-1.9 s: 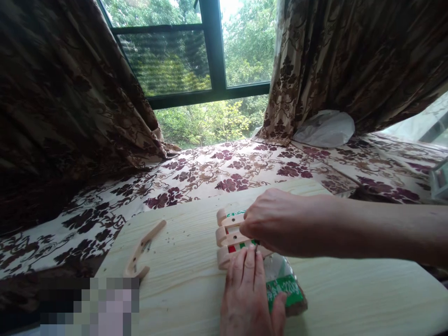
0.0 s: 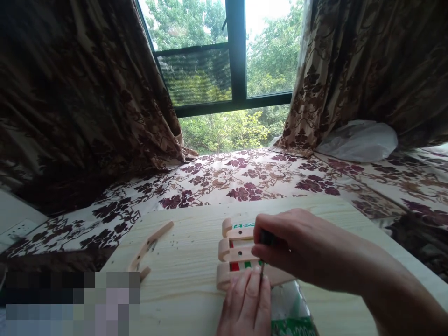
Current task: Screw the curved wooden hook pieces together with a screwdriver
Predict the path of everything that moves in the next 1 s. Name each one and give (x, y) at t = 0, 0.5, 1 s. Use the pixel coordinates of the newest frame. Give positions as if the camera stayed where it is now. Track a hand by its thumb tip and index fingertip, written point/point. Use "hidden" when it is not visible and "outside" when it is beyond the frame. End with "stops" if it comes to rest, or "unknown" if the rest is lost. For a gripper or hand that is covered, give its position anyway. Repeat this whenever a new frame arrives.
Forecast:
left hand: (260, 309)/(266, 280) (259, 309)/(266, 283) (282, 327)/(266, 280)

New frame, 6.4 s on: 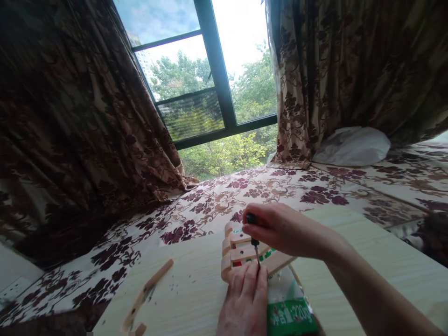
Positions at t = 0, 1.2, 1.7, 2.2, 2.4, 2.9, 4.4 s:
left hand: (246, 296)/(265, 267) (245, 298)/(266, 267) (247, 297)/(266, 268) (248, 297)/(266, 267) (247, 301)/(267, 268) (259, 304)/(266, 268) outside/(266, 268)

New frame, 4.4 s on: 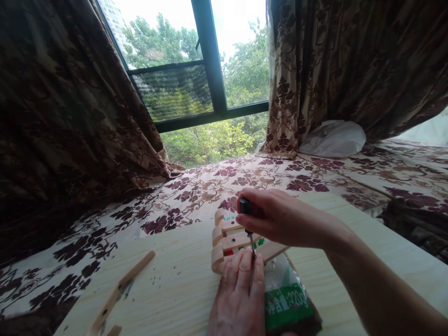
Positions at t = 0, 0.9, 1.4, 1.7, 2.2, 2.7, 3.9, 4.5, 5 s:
right hand: (242, 220)/(248, 219) (242, 221)/(252, 220) (241, 224)/(254, 224) (241, 226)/(252, 226) (242, 222)/(246, 216) (244, 226)/(251, 225) (240, 220)/(249, 219) (241, 229)/(254, 228) (243, 225)/(253, 225)

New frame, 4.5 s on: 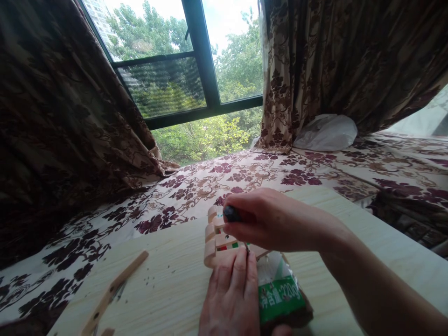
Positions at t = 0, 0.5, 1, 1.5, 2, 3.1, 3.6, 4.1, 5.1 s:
right hand: (231, 227)/(244, 225) (233, 222)/(243, 222) (230, 221)/(241, 222) (229, 222)/(245, 221) (230, 217)/(240, 219) (231, 213)/(247, 212) (232, 211)/(242, 212) (230, 211)/(239, 213) (231, 224)/(240, 224)

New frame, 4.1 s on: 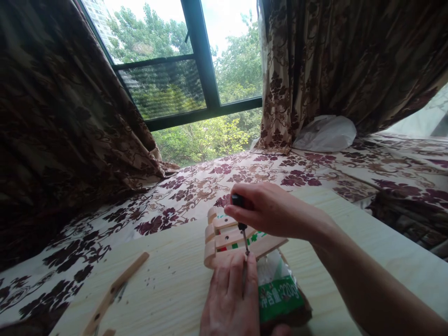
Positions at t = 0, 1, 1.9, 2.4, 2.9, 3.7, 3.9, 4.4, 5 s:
screwdriver with black and green handle: (240, 220) (237, 226) (236, 227) (240, 224) (239, 228) (237, 232) (239, 223) stops
left hand: (273, 317)/(252, 256) (273, 316)/(254, 257) (272, 320)/(252, 257) (275, 325)/(253, 258) (293, 334)/(255, 259) (283, 327)/(254, 257) (273, 317)/(253, 257) (258, 291)/(252, 257) (281, 320)/(254, 257)
right hand: (229, 212)/(239, 213) (231, 224)/(240, 224) (232, 227)/(241, 228) (233, 224)/(243, 225) (230, 228)/(250, 227) (228, 233)/(248, 233) (226, 219)/(248, 220) (228, 215)/(248, 217) (231, 221)/(244, 224)

